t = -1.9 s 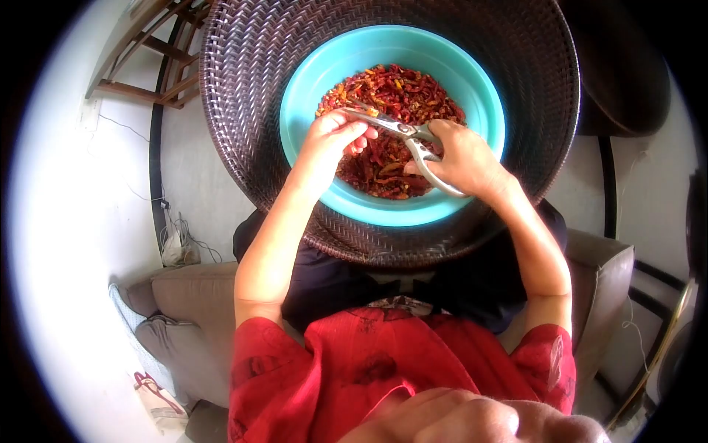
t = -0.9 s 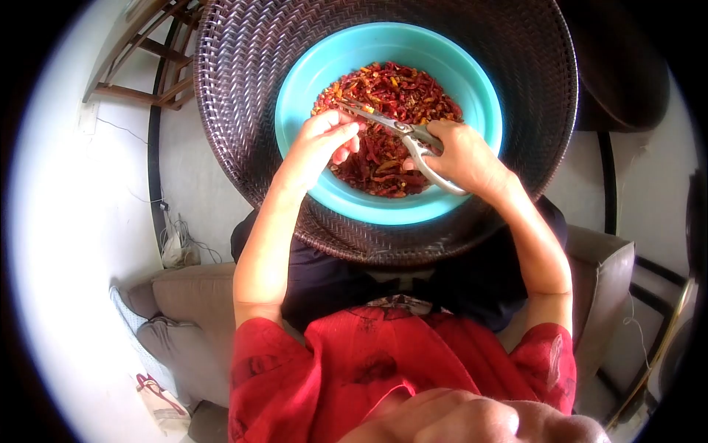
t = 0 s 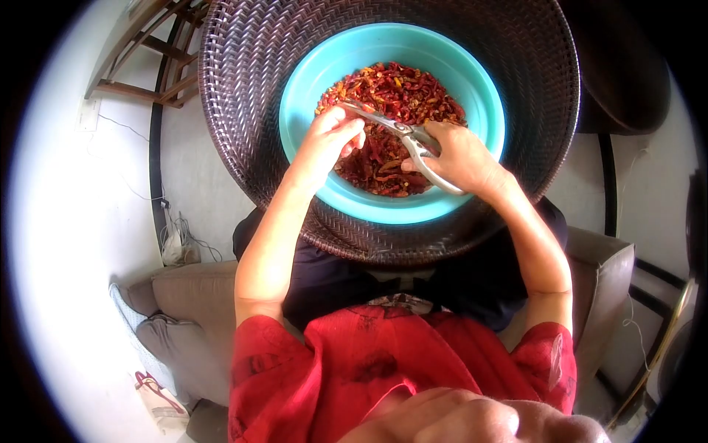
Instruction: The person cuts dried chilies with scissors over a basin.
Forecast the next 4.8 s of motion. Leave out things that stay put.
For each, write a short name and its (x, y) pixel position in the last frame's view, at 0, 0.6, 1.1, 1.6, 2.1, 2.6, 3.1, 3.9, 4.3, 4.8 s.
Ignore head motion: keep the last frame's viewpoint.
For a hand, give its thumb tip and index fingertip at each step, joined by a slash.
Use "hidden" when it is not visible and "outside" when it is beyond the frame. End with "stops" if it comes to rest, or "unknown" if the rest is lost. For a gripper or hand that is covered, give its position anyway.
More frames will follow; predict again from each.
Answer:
gray-handled metal scissors: (406, 132) (407, 131) (411, 132) (406, 133) (406, 134) (409, 132) (411, 133) (426, 117) (423, 129) (421, 132)
bunch of dried red chilies: hidden hidden hidden hidden hidden hidden hidden (368, 137) (367, 123) (364, 120)
left hand: (360, 120)/(368, 119) (358, 118)/(367, 118) (360, 118)/(361, 123) (360, 121)/(366, 121) (359, 120)/(362, 120) (357, 121)/(366, 116) (355, 119)/(363, 119) (360, 143)/(369, 139) (370, 122)/(380, 127) (367, 124)/(373, 136)
right hand: (408, 163)/(434, 149) (408, 166)/(435, 148) (412, 164)/(437, 151) (410, 166)/(431, 146) (408, 167)/(426, 143) (414, 165)/(433, 141) (419, 163)/(439, 147) (431, 150)/(451, 134) (429, 163)/(451, 143) (424, 165)/(446, 150)

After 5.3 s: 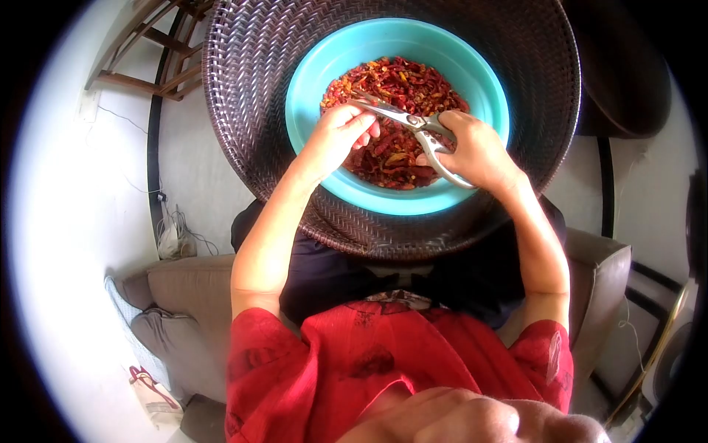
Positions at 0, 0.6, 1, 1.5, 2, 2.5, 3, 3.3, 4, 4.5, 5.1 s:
gray-handled metal scissors: (418, 123) (420, 121) (414, 119) (412, 119) (413, 122) (414, 137) (412, 140) (408, 138) (410, 141) (409, 132) (412, 134)
bunch of dried red chilies: (367, 113) (353, 100) (355, 102) (355, 104) (354, 104) (357, 109) stops
left hand: (369, 114)/(378, 117) (363, 106)/(370, 101) (360, 105)/(368, 102) (362, 109)/(370, 103) (362, 109)/(366, 107) stops
right hand: (426, 155)/(446, 135) (425, 154)/(445, 136) (427, 148)/(441, 131) (426, 147)/(438, 126) (418, 153)/(442, 142) (409, 159)/(434, 163) (406, 158)/(423, 167) (401, 164)/(424, 158) (406, 164)/(426, 164) (403, 163)/(431, 149) (407, 165)/(434, 154)

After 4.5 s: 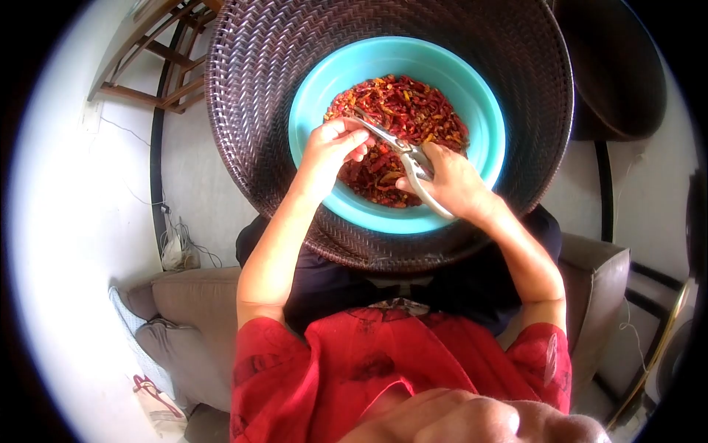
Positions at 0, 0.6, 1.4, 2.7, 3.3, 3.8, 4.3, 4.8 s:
gray-handled metal scissors: (405, 151) (407, 153) (408, 158) (423, 144) (436, 132) (424, 141) (422, 143) (421, 145)
bunch of dried red chilies: hidden hidden hidden (359, 148) (359, 120) (370, 124) (363, 123) (363, 123)
left hand: (363, 130)/(367, 129) (362, 129)/(365, 130) (360, 131)/(364, 136) (348, 162)/(353, 156) (352, 128)/(358, 116) (359, 134)/(368, 121) (350, 127)/(362, 119) (351, 126)/(363, 117)
right hand: (399, 181)/(426, 167) (404, 184)/(429, 171) (406, 181)/(432, 180) (418, 165)/(443, 166) (430, 153)/(439, 155) (418, 162)/(428, 167) (416, 165)/(424, 168) (415, 167)/(425, 175)

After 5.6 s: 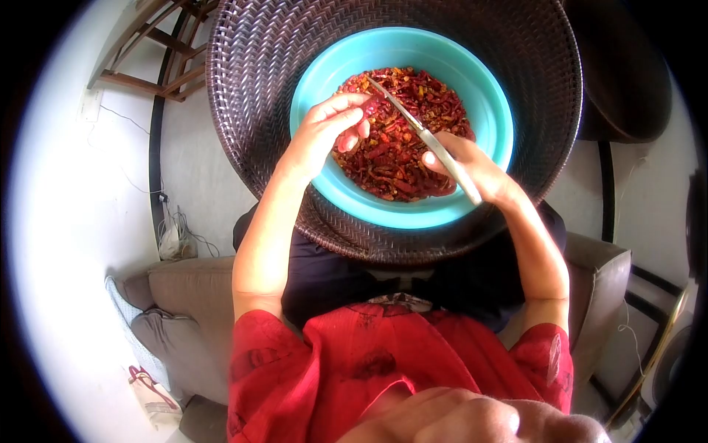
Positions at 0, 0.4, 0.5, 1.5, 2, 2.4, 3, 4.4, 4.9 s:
right hand: (420, 158)/(427, 159) (420, 155)/(431, 164) (420, 154)/(431, 165) (417, 159)/(425, 160) (417, 163)/(426, 166) (413, 166)/(427, 166) (412, 170)/(430, 167) (414, 165)/(428, 170) (408, 167)/(425, 169)

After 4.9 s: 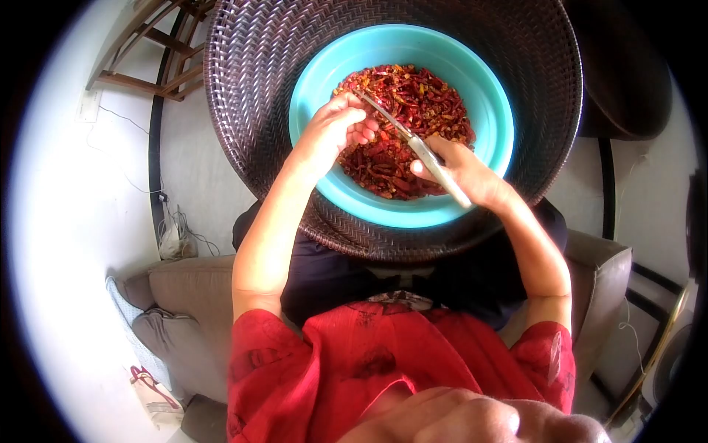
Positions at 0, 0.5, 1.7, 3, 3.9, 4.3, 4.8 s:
gray-handled metal scissors: (414, 141) (414, 139) (411, 144) (408, 142) (415, 128) (420, 125) (428, 128)
bunch of dried red chilies: hidden hidden hidden hidden hidden (369, 137) (366, 109)
left hand: (359, 111)/(370, 109) (362, 110)/(368, 111) (365, 111)/(371, 112) (362, 107)/(368, 110) (352, 134)/(364, 132) (354, 147)/(370, 137) (360, 108)/(363, 104)
right hand: (407, 164)/(425, 167) (407, 166)/(426, 163) (406, 168)/(428, 170) (401, 165)/(415, 167) (410, 152)/(426, 156) (418, 147)/(433, 151) (420, 152)/(434, 156)

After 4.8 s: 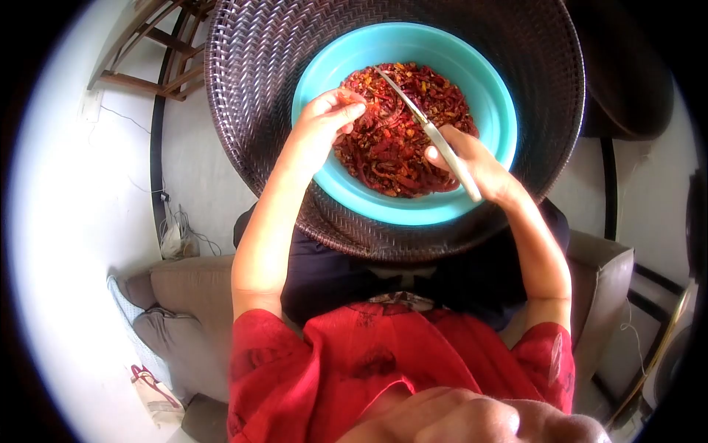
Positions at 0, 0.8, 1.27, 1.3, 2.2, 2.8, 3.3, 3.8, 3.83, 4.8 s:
gray-handled metal scissors: (429, 127) (417, 138) (413, 139) (413, 139) (414, 138) (414, 139) (415, 134) (414, 138) stops
right hand: (421, 151)/(436, 156) (415, 166)/(433, 160) (410, 170)/(434, 159) (411, 170)/(435, 159) (408, 168)/(431, 161) (410, 170)/(433, 160) (417, 162)/(433, 157) (409, 167)/(433, 160) stops

